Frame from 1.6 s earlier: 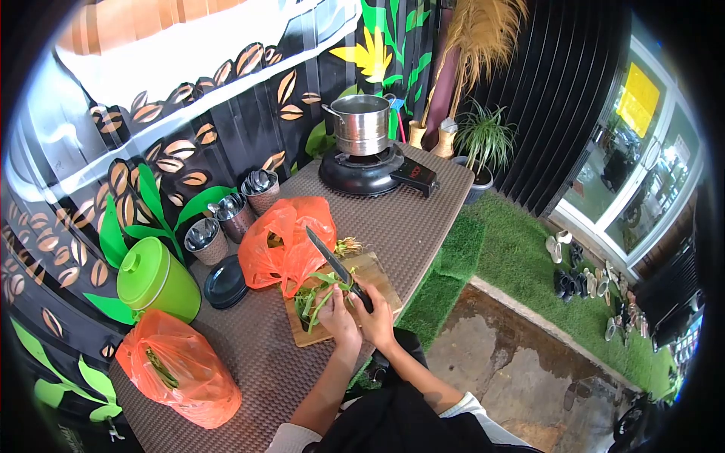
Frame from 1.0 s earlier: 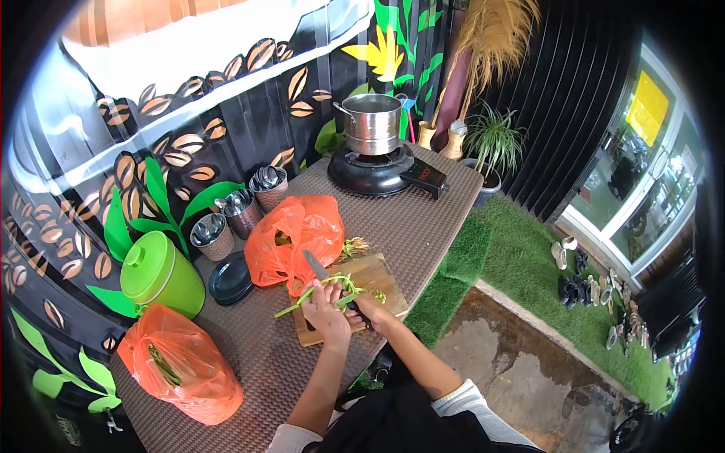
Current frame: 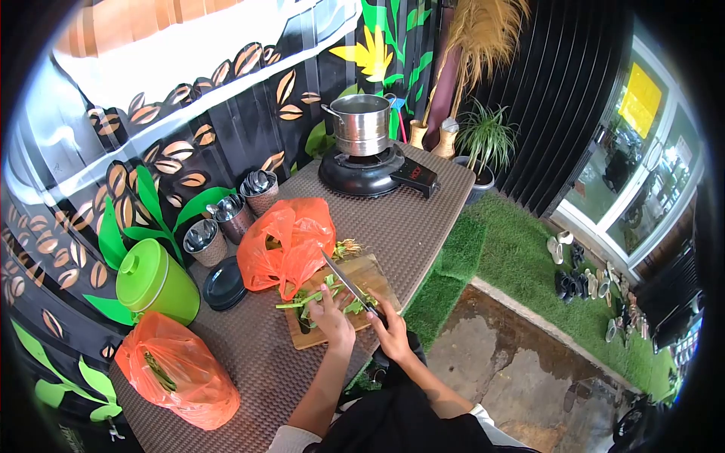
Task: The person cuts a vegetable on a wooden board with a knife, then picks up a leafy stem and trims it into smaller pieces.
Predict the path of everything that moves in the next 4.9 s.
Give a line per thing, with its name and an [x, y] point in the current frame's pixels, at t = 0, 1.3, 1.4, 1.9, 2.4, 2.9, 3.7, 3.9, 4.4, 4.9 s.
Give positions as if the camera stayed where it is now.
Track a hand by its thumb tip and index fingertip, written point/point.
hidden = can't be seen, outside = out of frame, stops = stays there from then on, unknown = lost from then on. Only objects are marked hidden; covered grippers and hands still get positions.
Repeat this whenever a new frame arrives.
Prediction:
kitchen knife with black handle: [352, 287] [325, 276] [325, 279] [343, 315] [348, 277] [346, 281] [380, 276] [382, 283] [359, 314] [369, 294]
long leafy green stem: [321, 296] [314, 303] [315, 304] [315, 307] [324, 309] [320, 312] [342, 286] [320, 287] [302, 279] [350, 291]
left hand: [323, 284]/[323, 286] [340, 286]/[326, 290] [338, 285]/[323, 290] [335, 286]/[320, 292] [347, 290]/[332, 295] [332, 289]/[321, 299] [356, 306]/[355, 302] [339, 295]/[338, 294] [327, 297]/[313, 283] [363, 312]/[357, 301]
right hand: [369, 313]/[373, 289] [348, 292]/[342, 281] [347, 290]/[340, 277] [367, 327]/[365, 314] [362, 305]/[365, 285] [351, 287]/[349, 295] [386, 299]/[386, 300] [386, 303]/[386, 305] [368, 333]/[373, 328] [374, 316]/[378, 316]

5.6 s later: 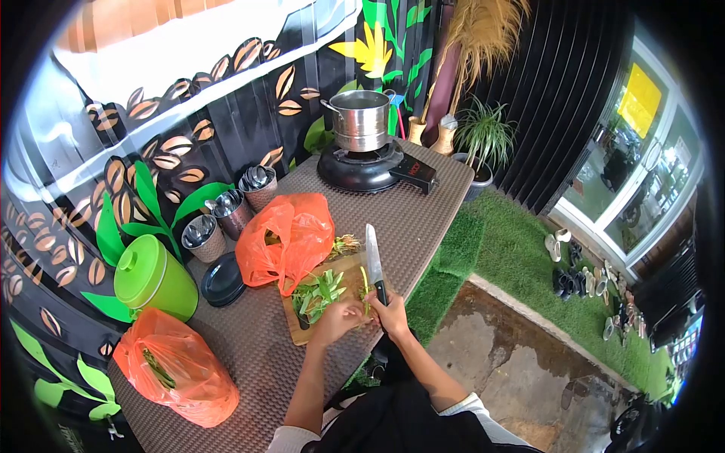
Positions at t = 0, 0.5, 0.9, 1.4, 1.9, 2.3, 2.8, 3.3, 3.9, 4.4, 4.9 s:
kitchen knife with black handle: [376, 270] [369, 277] [384, 271] [387, 269] [383, 271] [369, 278] [364, 281] [373, 269] stops
long leafy green stem: [366, 290] [362, 309] [362, 287] [372, 282] [369, 280] [355, 286] [351, 289] [363, 278] [362, 269] stops
left hand: [370, 318]/[363, 312] [360, 289]/[358, 280] [365, 286]/[364, 276] [376, 284]/[375, 273] [371, 280]/[372, 271] [355, 286]/[358, 278] [355, 289]/[352, 276] [361, 277]/[349, 271] [356, 266]/[361, 265] [361, 269]/[367, 269] [359, 266]/[363, 263]
right hand: [369, 293]/[369, 296] [376, 296]/[371, 299] [397, 289]/[388, 283] [405, 282]/[392, 286] [398, 282]/[383, 278] [383, 290]/[369, 283] [381, 293]/[368, 287] [389, 284]/[377, 276] stops

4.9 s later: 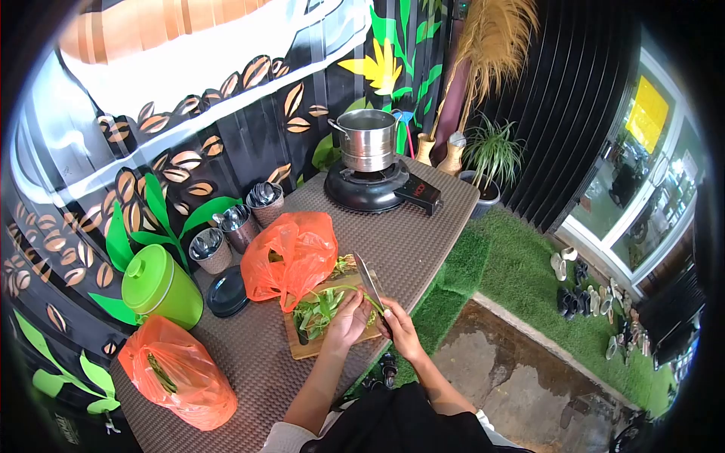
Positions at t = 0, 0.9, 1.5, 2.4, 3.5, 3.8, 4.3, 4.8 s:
long leafy green stem: [358, 290] [346, 295] [340, 296] [353, 293] [368, 295] [371, 295] [374, 299] [376, 300]

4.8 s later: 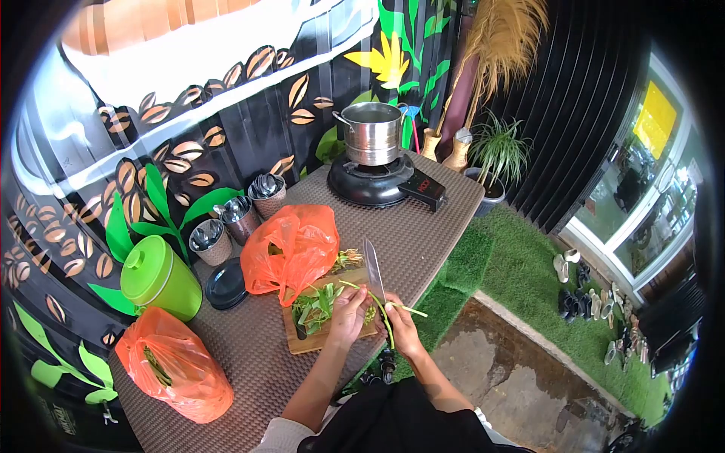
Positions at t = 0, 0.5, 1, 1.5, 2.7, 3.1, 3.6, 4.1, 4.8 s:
kitchen knife with black handle: [376, 283] [375, 282] [375, 282] [375, 283] [370, 286] [373, 284] [375, 286] [372, 286] [346, 285]
long leafy green stem: [376, 298] [377, 297] [381, 297] [382, 299] [387, 305] [393, 306] [395, 307] [397, 311] [380, 295]
left hand: [360, 287]/[363, 285] [364, 286]/[366, 283] [362, 287]/[364, 287] [360, 283]/[362, 280] [362, 290]/[361, 286] [361, 285]/[364, 281] [363, 287]/[367, 287] [362, 293]/[363, 289] [318, 291]/[322, 290]
right hand: [386, 302]/[377, 293] [386, 299]/[380, 290] [385, 299]/[379, 290] [386, 299]/[380, 291] [381, 302]/[375, 292] [384, 302]/[378, 293] [384, 303]/[378, 293] [380, 303]/[376, 297] [359, 291]/[355, 298]

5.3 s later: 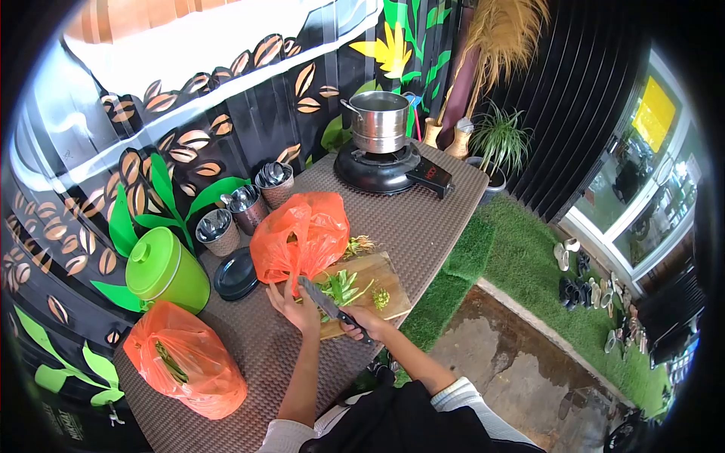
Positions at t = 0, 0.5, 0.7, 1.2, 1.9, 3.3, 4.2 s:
kitchen knife with black handle: [332, 308] [393, 297] [391, 311] [382, 314] [383, 295] [380, 295] [377, 295]
long leafy green stem: [323, 304] [306, 302] stops
short green stalk piece: hidden [366, 287] [365, 286] [348, 279] [370, 307] stops
left hand: [297, 286]/[290, 276] [367, 290]/[364, 278] [364, 291]/[365, 280] [346, 282]/[346, 276] [372, 306]/[371, 300] stops
right hand: [342, 303]/[348, 319] [397, 321]/[399, 316] [400, 332]/[402, 326] [394, 334]/[397, 325] [392, 314]/[398, 310] [384, 316]/[393, 309] [379, 314]/[390, 311]

